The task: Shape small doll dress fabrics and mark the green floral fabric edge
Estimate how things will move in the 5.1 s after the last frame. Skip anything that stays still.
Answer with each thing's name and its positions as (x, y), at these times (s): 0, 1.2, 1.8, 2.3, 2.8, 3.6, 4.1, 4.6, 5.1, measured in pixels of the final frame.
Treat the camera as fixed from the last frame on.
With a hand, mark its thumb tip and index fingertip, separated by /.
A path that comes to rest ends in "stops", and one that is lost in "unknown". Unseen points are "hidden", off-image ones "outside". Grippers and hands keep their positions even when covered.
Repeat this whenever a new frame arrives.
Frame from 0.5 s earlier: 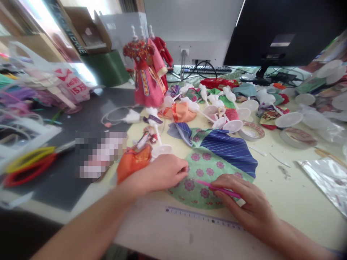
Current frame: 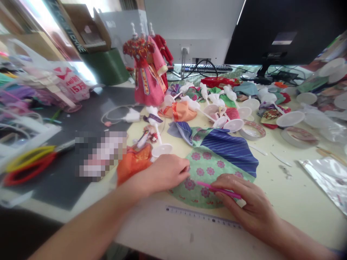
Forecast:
pink marking pen: (219, 190) (217, 192) (217, 192) (217, 192) (216, 190) (217, 190) (220, 188) (222, 185) (229, 181)
left hand: (187, 172)/(182, 175) (188, 174)/(182, 176) (187, 171)/(182, 177) (187, 171)/(182, 177) (186, 172)/(182, 177) (193, 185)/(183, 175) (194, 187)/(184, 175) (193, 188)/(184, 176) (193, 182)/(184, 177)
right hand: (219, 193)/(212, 189) (218, 196)/(210, 191) (219, 195)/(210, 191) (218, 195)/(210, 192) (217, 194)/(210, 190) (217, 192)/(209, 189) (219, 190)/(212, 186) (221, 188)/(215, 184) (228, 183)/(223, 180)

